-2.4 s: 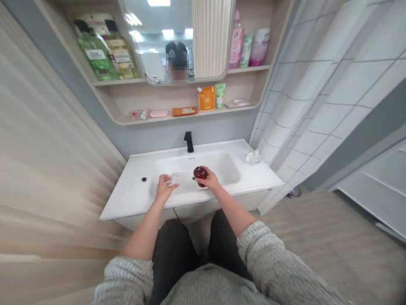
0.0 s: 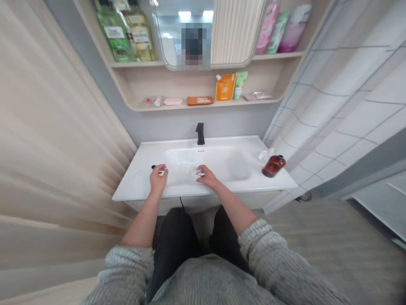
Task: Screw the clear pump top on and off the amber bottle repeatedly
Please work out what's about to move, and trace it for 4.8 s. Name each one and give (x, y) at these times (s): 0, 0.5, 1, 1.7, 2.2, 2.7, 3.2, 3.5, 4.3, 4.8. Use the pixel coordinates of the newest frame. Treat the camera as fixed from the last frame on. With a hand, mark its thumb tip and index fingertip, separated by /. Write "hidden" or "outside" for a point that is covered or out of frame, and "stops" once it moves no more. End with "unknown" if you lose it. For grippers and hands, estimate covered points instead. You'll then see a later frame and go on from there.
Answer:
white pump top with tube: (137, 175) hidden hidden (193, 163) (199, 168) (200, 170) (200, 168) (200, 168) (200, 168) (198, 172)

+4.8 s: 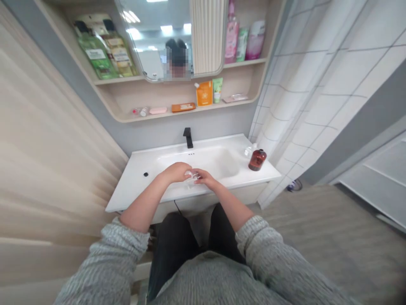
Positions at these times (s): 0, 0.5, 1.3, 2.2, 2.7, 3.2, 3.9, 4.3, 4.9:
clear plastic bottle: (192, 179) (188, 176) hidden (129, 187) stops
white pump top with tube: (188, 174) (187, 171) hidden (121, 186) stops
clear plastic bottle: (249, 152) (249, 152) (249, 152) (249, 152) (249, 152) (243, 149) (199, 174) (191, 185) (197, 203)
white pump top with tube: (254, 147) (254, 147) (254, 147) (254, 147) (251, 145) (248, 144) (203, 166) (190, 177) (195, 195)
right hand: (194, 182)/(191, 172) (192, 179)/(190, 170) (195, 177)/(193, 172) (198, 172)/(196, 170) unknown

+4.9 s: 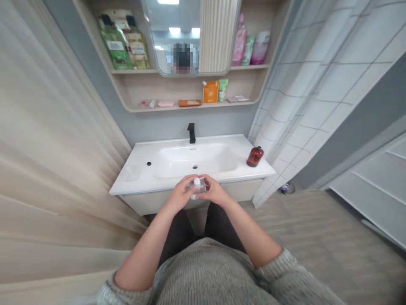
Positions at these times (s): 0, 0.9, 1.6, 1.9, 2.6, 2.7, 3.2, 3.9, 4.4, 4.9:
clear plastic bottle: (198, 188) (191, 182) (190, 156) (192, 159) stops
white pump top with tube: (197, 181) (191, 175) (189, 155) (190, 157) (191, 156) (190, 157) (188, 158) (183, 154) (183, 152) (160, 168)
left hand: (196, 186)/(199, 177) (195, 179)/(187, 168) (192, 158)/(190, 152) (192, 160)/(193, 154) (192, 160)/(190, 153) (192, 161)/(190, 154) (191, 160)/(190, 155) (186, 154)/(184, 151) (186, 153)/(185, 149) (164, 165)/(160, 165)
right hand: (195, 198)/(197, 180) (189, 192)/(193, 175) (188, 166)/(190, 157) stops

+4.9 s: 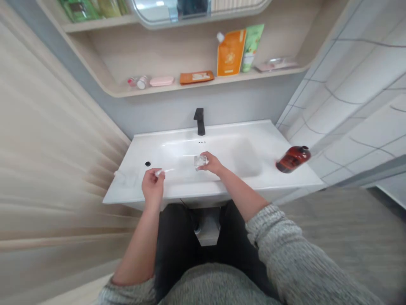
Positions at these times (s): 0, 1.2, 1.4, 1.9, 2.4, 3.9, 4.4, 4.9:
amber bottle: (292, 158) (292, 158) (292, 158) (292, 158) (292, 158) (292, 157) (246, 151) (209, 154)
clear plastic bottle: (200, 161) (202, 162) (201, 162) (201, 162) (199, 163) (190, 159) (188, 159) (184, 157)
white pump top with tube: (159, 174) (137, 184) (137, 185) (138, 181) stops
left hand: (163, 171)/(159, 170) (139, 189)/(139, 185) (139, 190)/(139, 185) (167, 178)/(164, 167) (200, 173)/(196, 160) (194, 166)/(187, 156) (193, 165)/(185, 155) (189, 163)/(181, 153)
right hand: (198, 169)/(201, 157) (199, 169)/(201, 158) (199, 169)/(201, 158) (199, 169)/(201, 158) (197, 170)/(199, 157) (276, 161)/(299, 155) (235, 158)/(245, 146) (205, 163)/(209, 151)

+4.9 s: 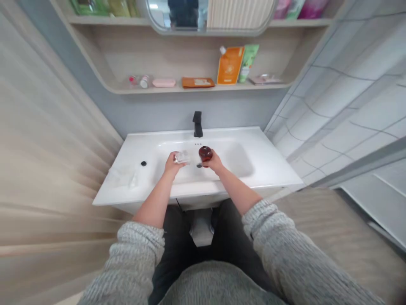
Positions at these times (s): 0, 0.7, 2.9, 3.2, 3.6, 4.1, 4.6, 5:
amber bottle: (206, 155) (202, 161) (200, 165) stops
right hand: (201, 164)/(205, 153) (202, 172)/(201, 159) (202, 176)/(200, 164) stops

